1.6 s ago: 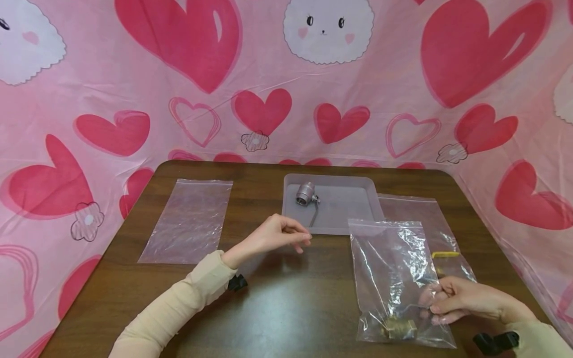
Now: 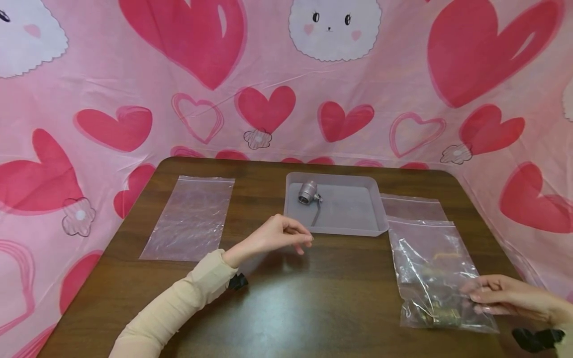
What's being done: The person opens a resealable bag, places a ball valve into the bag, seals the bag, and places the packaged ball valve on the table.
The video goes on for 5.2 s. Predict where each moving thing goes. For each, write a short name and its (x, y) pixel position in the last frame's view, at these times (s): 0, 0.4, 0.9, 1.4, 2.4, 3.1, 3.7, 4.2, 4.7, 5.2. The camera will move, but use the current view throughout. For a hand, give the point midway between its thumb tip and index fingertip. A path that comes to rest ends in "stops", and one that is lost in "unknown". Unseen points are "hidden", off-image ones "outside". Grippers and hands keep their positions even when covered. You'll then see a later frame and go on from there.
left hand: (311, 241) (311, 242) (310, 243) (295, 232) (225, 195) (195, 186) (176, 187) (175, 185) (174, 180) (177, 176)

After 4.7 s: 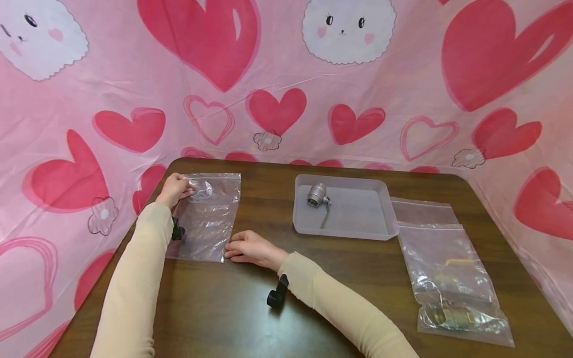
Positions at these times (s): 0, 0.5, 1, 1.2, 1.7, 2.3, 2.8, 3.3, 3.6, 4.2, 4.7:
empty clear resealable bag: (206, 216) (201, 212) (230, 212) (244, 217) (277, 235) (306, 263) (317, 271) (324, 266) (324, 266) (324, 267) (320, 270)
left hand: (185, 181) (187, 177) (206, 172) (217, 174) (244, 186) (276, 221) (292, 234) (295, 237) (298, 234) (305, 232) (316, 236)
right hand: (225, 247) (222, 242) (250, 251) (268, 257) (308, 278) (340, 258) (351, 255) (351, 235) (349, 238) (344, 242) (339, 243)

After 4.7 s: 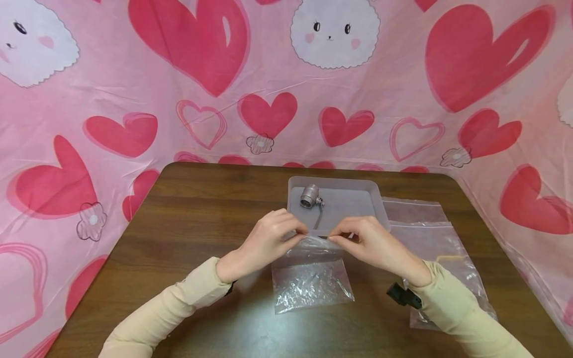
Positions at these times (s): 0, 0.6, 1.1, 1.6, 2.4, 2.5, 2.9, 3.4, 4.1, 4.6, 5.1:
left hand: (308, 236) (311, 242) (313, 245) (315, 244) (312, 248) (312, 249) (310, 247) stops

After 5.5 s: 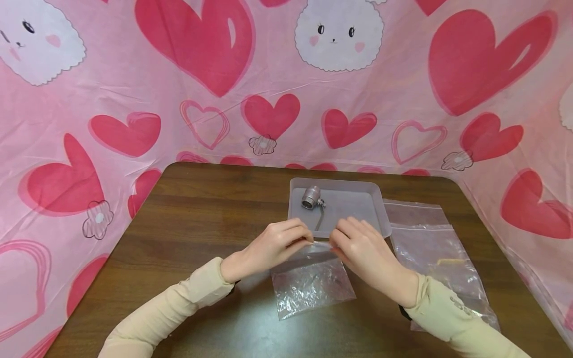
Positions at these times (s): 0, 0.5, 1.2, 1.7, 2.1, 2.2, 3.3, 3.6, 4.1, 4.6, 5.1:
empty clear resealable bag: (312, 272) (312, 273) (310, 276) (312, 276) (313, 276) (313, 276) (320, 277) (318, 281) stops
left hand: (313, 244) (314, 243) (314, 242) (315, 243) (316, 244) (316, 245) (316, 244) (314, 244) (317, 251) (317, 254) (315, 257)
right hand: (335, 246) (337, 241) (337, 240) (336, 245) (337, 244) (338, 244) (332, 246) (328, 249) (332, 253) (329, 259) (328, 262)

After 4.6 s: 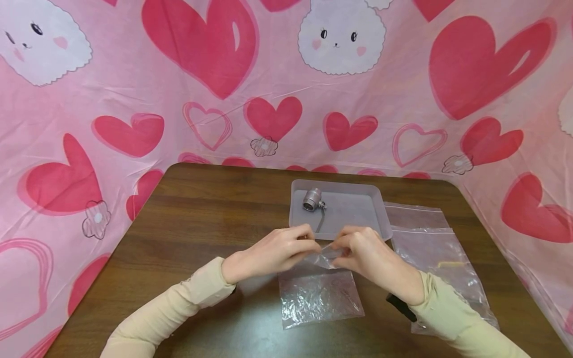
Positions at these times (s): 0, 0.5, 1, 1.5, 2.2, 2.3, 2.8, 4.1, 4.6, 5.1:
empty clear resealable bag: (320, 283) (322, 285) (322, 286) (322, 284) (314, 280) (313, 279) (310, 277) (313, 272) stops
left hand: (318, 255) (316, 258) (314, 262) (310, 258) (309, 256) (307, 252) (299, 247) (305, 254) (309, 251) (309, 249)
right hand: (331, 260) (329, 263) (330, 264) (333, 262) (340, 261) (340, 262) (339, 264) (338, 229) (338, 201) (330, 195)

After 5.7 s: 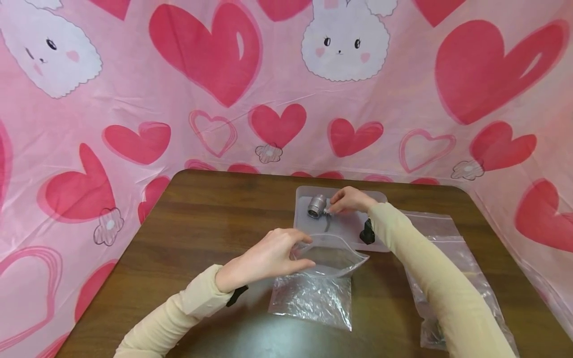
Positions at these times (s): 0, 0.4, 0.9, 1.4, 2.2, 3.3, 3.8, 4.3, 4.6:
silver ball valve with lever handle: (318, 208) (318, 208) (318, 207) (315, 206) (317, 203) (339, 181) (342, 189) (333, 214) (329, 229)
right hand: (329, 209) (328, 214) (327, 215) (324, 213) (324, 207) (352, 188) (357, 198) (350, 221) (348, 235)

